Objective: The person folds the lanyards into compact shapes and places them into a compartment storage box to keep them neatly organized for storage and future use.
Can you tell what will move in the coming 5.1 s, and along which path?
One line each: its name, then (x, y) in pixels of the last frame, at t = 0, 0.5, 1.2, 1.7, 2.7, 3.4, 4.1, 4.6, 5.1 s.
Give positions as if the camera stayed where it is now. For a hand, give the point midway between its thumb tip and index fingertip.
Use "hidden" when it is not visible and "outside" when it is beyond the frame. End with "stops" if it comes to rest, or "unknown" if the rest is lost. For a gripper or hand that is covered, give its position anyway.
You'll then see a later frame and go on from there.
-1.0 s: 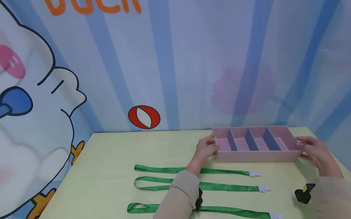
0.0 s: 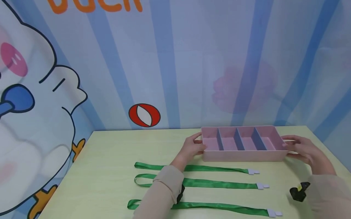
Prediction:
pink compartment storage box: (244, 144) (237, 144) (231, 145) (229, 145) (219, 145) (212, 146) (204, 145) (197, 145) (195, 145)
left hand: (202, 136) (196, 137) (191, 138) (189, 138) (181, 138) (175, 139) (168, 139) (162, 139) (160, 140)
right hand: (272, 138) (266, 140) (260, 140) (258, 141) (249, 140) (242, 141) (234, 141) (228, 140) (227, 140)

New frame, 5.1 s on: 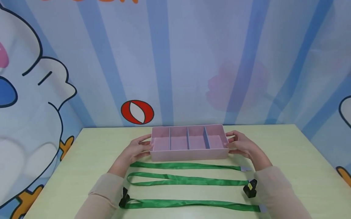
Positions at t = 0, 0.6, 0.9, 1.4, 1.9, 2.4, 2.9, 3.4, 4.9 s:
green lanyard with white clip: (186, 165) (186, 165) (186, 165) (186, 166) (186, 166) (186, 167) (186, 163) (184, 155) (185, 147)
left hand: (154, 137) (142, 145) (137, 152) (137, 157) (135, 160) (134, 160) (131, 153) (124, 144) (126, 128)
right hand: (220, 137) (226, 141) (232, 150) (233, 161) (233, 165) (234, 167) (238, 164) (240, 158) (243, 158)

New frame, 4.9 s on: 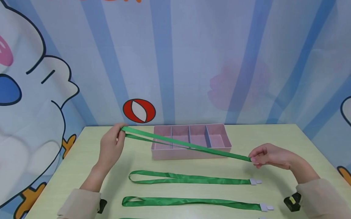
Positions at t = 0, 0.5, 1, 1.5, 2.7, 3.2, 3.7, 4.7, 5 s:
green lanyard with white clip: (186, 145) (187, 146) (191, 147) (193, 148) (197, 145) (198, 150) (197, 161) (197, 167) (196, 167)
left hand: (128, 127) (131, 136) (130, 143) (134, 143) (135, 141) (139, 136) (149, 134) (174, 135) (182, 135)
right hand: (244, 157) (246, 151) (252, 148) (252, 147) (257, 138) (253, 133) (242, 131) (217, 130) (209, 130)

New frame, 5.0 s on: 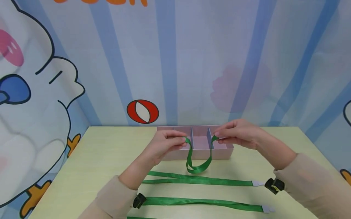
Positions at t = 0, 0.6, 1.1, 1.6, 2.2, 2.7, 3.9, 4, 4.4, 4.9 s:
green lanyard with white clip: (199, 168) (198, 162) (199, 161) (200, 158) (201, 159) (200, 156) (197, 143) (196, 144) (196, 139) (201, 134)
left hand: (184, 136) (194, 136) (197, 136) (196, 137) (198, 139) (195, 134) (173, 123) (171, 124) (170, 127) (171, 131)
right hand: (211, 131) (202, 133) (199, 134) (201, 132) (200, 130) (198, 134) (211, 159) (213, 160) (215, 148) (224, 131)

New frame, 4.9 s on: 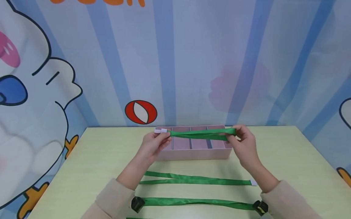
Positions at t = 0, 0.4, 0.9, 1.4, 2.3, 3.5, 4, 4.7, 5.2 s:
green lanyard with white clip: (200, 134) (204, 136) (203, 136) (201, 139) (193, 139) (196, 140) (193, 141) (192, 133) (206, 131)
left hand: (169, 131) (175, 136) (174, 138) (171, 134) (170, 129) (184, 123) (189, 121) (173, 119) (175, 131)
right hand: (222, 131) (231, 124) (228, 129) (226, 141) (227, 144) (206, 154) (190, 155) (208, 146) (232, 125)

